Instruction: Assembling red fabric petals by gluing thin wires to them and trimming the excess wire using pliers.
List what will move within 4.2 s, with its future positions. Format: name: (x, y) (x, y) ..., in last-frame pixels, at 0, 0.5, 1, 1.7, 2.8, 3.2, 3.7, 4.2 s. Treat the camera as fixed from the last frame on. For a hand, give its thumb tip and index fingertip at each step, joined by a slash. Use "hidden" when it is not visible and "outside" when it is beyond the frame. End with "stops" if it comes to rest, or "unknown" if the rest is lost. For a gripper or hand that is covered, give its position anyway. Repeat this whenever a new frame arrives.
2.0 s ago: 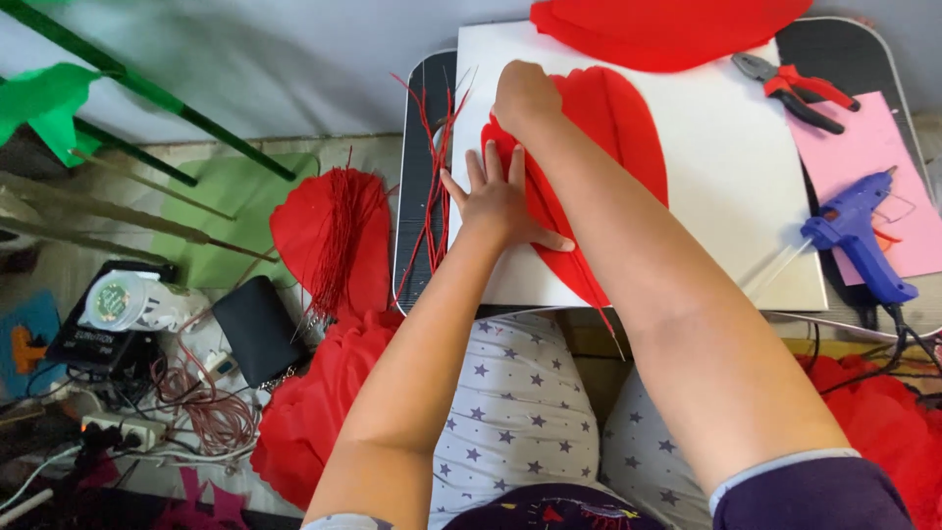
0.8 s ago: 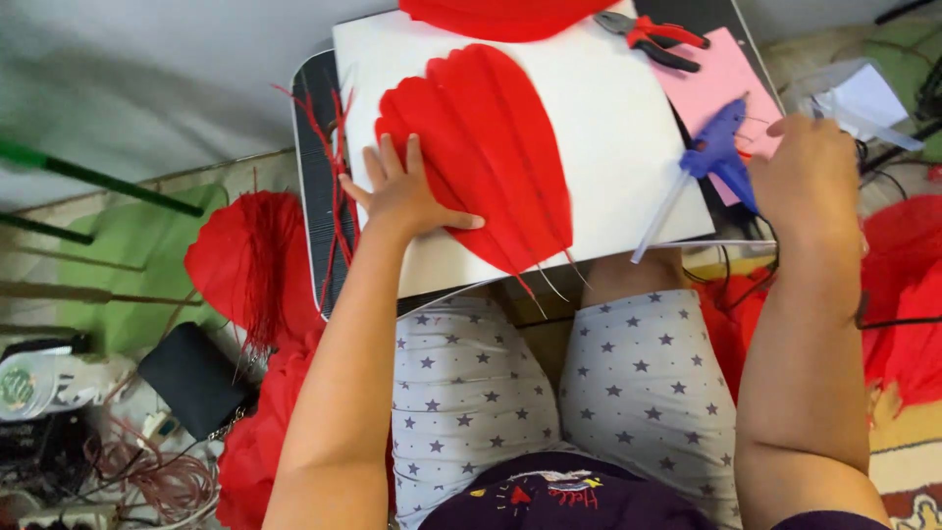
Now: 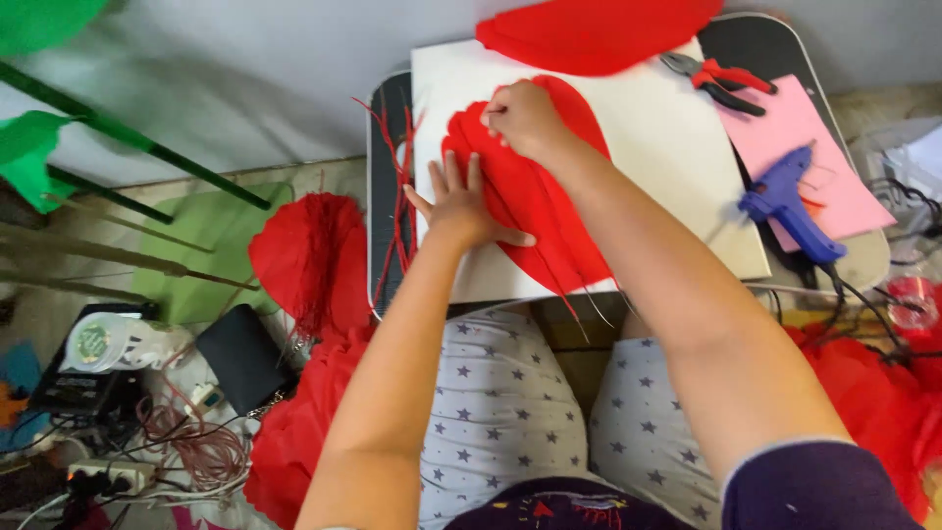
right hand: (490, 121)/(492, 127) (455, 114)/(464, 122) (455, 121)/(471, 123) (451, 116)/(468, 124) (461, 126)/(458, 125) (469, 124)/(478, 127) (458, 137)/(476, 146) (451, 118)/(463, 127)

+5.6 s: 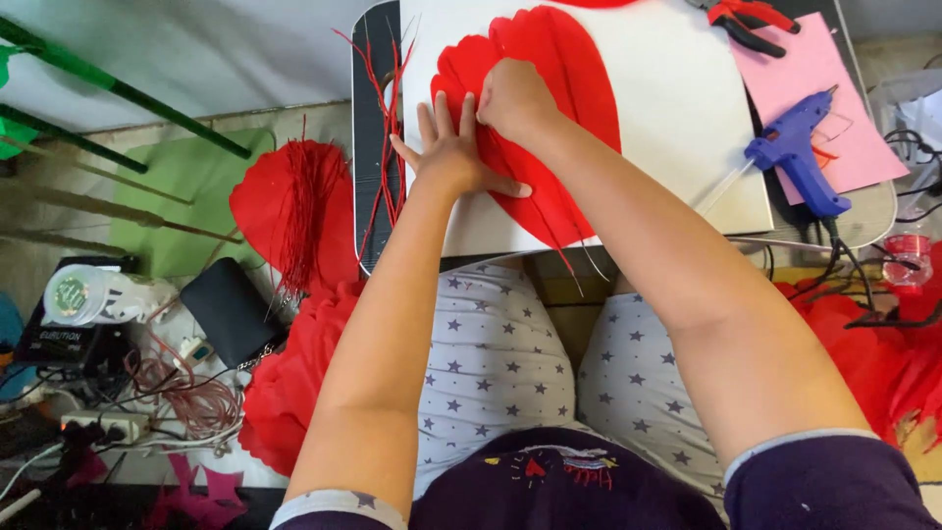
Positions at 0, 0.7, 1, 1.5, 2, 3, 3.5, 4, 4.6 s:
blue hot glue gun: (792, 144) (792, 144) (792, 144) (787, 138) (829, 124) (521, 42) (506, 34) (494, 37) (493, 38)
right hand: (489, 110)/(491, 112) (524, 164)/(527, 162) (615, 227)/(619, 212) (797, 210)/(841, 173) (830, 189)/(853, 174) (518, 68)/(526, 77) (498, 55)/(509, 72) (487, 59)/(500, 75) (485, 59)/(495, 73)

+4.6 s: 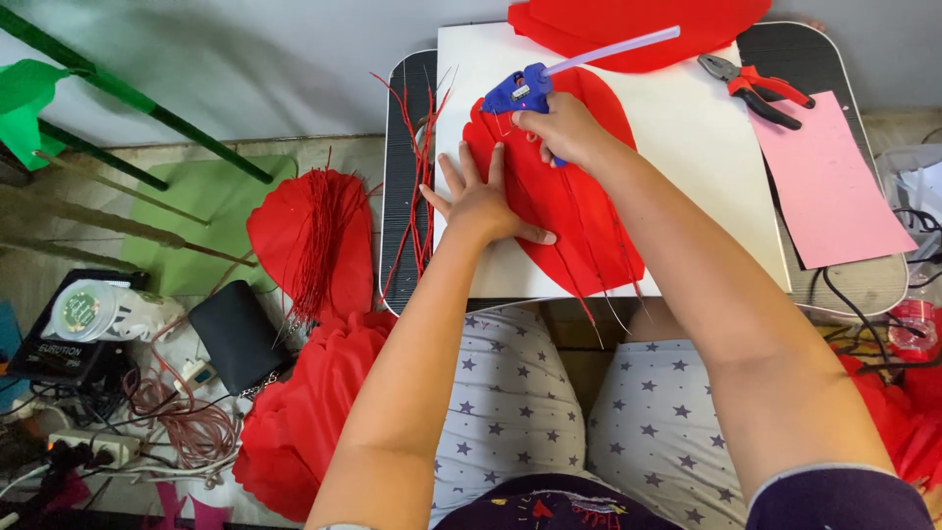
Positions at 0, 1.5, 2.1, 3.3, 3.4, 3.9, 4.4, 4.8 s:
blue hot glue gun: (525, 96) (543, 108) (551, 107) (571, 145) (573, 148) (593, 173) (609, 193) (620, 203)
right hand: (519, 116)/(526, 129) (538, 131)/(550, 145) (546, 127)/(553, 139) (570, 163)/(573, 178) (571, 166)/(576, 182) (591, 190)/(599, 205) (603, 217)/(621, 228) (618, 228)/(630, 242)

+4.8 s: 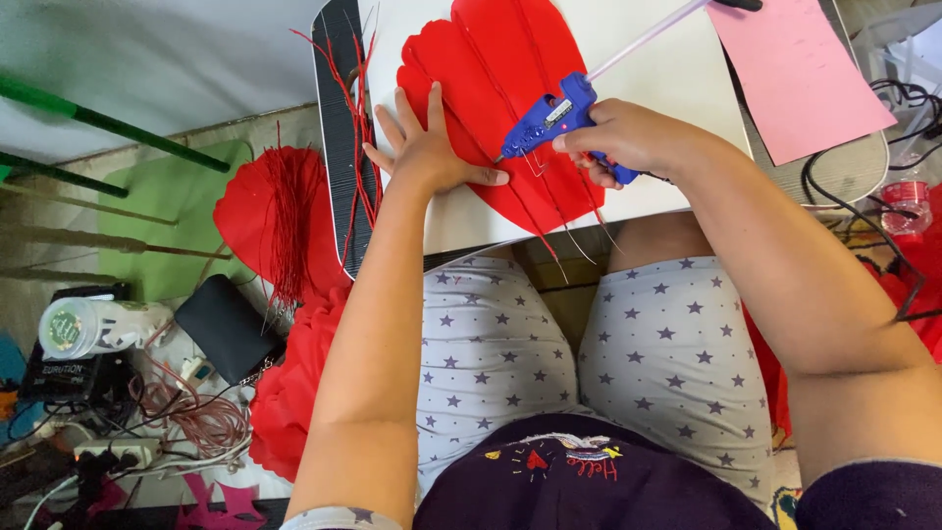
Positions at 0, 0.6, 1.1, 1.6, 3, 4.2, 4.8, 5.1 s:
blue hot glue gun: (556, 119) (595, 154) (583, 159) (600, 181) (728, 132) (772, 107) stops
right hand: (564, 150)/(580, 163) (600, 181)/(604, 201) (586, 187)/(608, 208) (603, 211)/(641, 247) (721, 163)/(765, 134) (543, 247)/(538, 236) (538, 249)/(537, 239) (508, 176)/(511, 176)

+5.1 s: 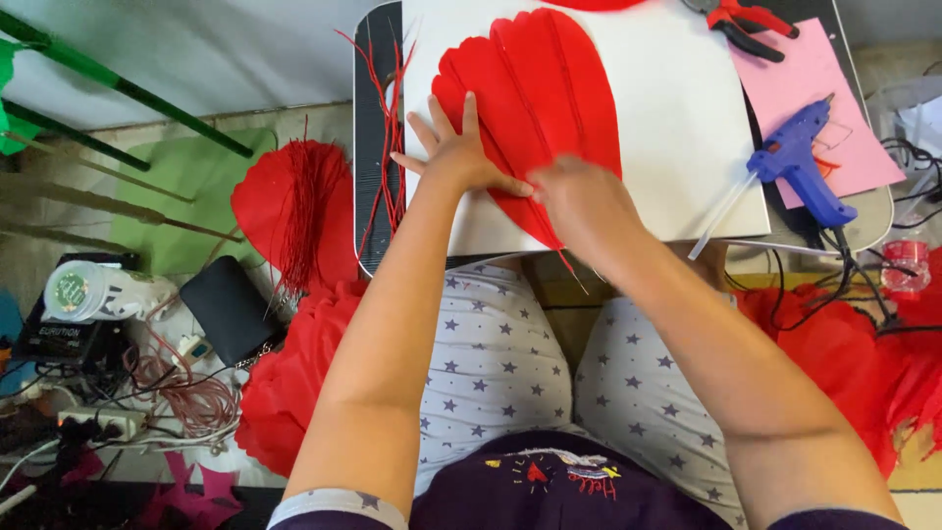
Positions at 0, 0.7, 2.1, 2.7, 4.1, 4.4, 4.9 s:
left hand: (531, 193)/(468, 99) (518, 195)/(465, 98) (521, 202)/(460, 109) (522, 203)/(463, 108) (521, 203)/(475, 123) (522, 203)/(486, 129) (526, 209)/(491, 131)
right hand: (541, 191)/(543, 192) (498, 137)/(489, 139) (456, 67)/(470, 67) (456, 88)/(474, 82) (496, 122)/(504, 121) (510, 156)/(518, 149) (522, 175)/(531, 169)

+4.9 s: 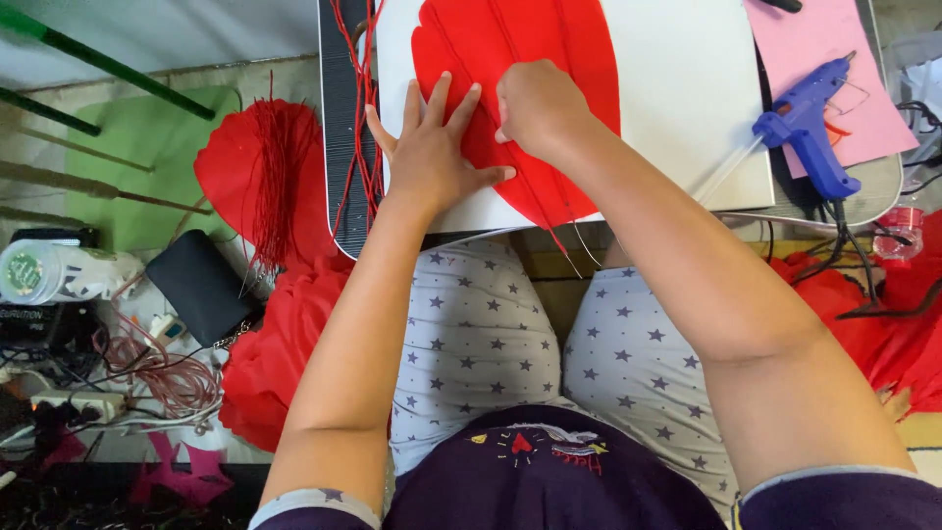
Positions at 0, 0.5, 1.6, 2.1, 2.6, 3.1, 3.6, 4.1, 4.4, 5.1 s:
red fabric petal with wire ribs: (521, 96) (521, 96) (521, 96) (521, 96) (521, 96) (565, 76) (532, 81) stops
left hand: (512, 178)/(473, 91) (509, 174)/(470, 90) (517, 180)/(466, 89) (523, 171)/(472, 88) (523, 274)/(543, 188) (540, 307)/(544, 219) (493, 283)/(470, 203) (448, 226)/(440, 201) (318, 237)/(297, 228) (543, 185)/(553, 123)
right hand: (508, 140)/(517, 133) (532, 190)/(538, 191) (544, 213)/(557, 222) (622, 224)/(631, 235) (598, 234)/(612, 244) (643, 205)/(626, 197) (525, 271)/(547, 213) (610, 198)/(603, 182) (499, 239)/(499, 184) (572, 245)/(576, 230)

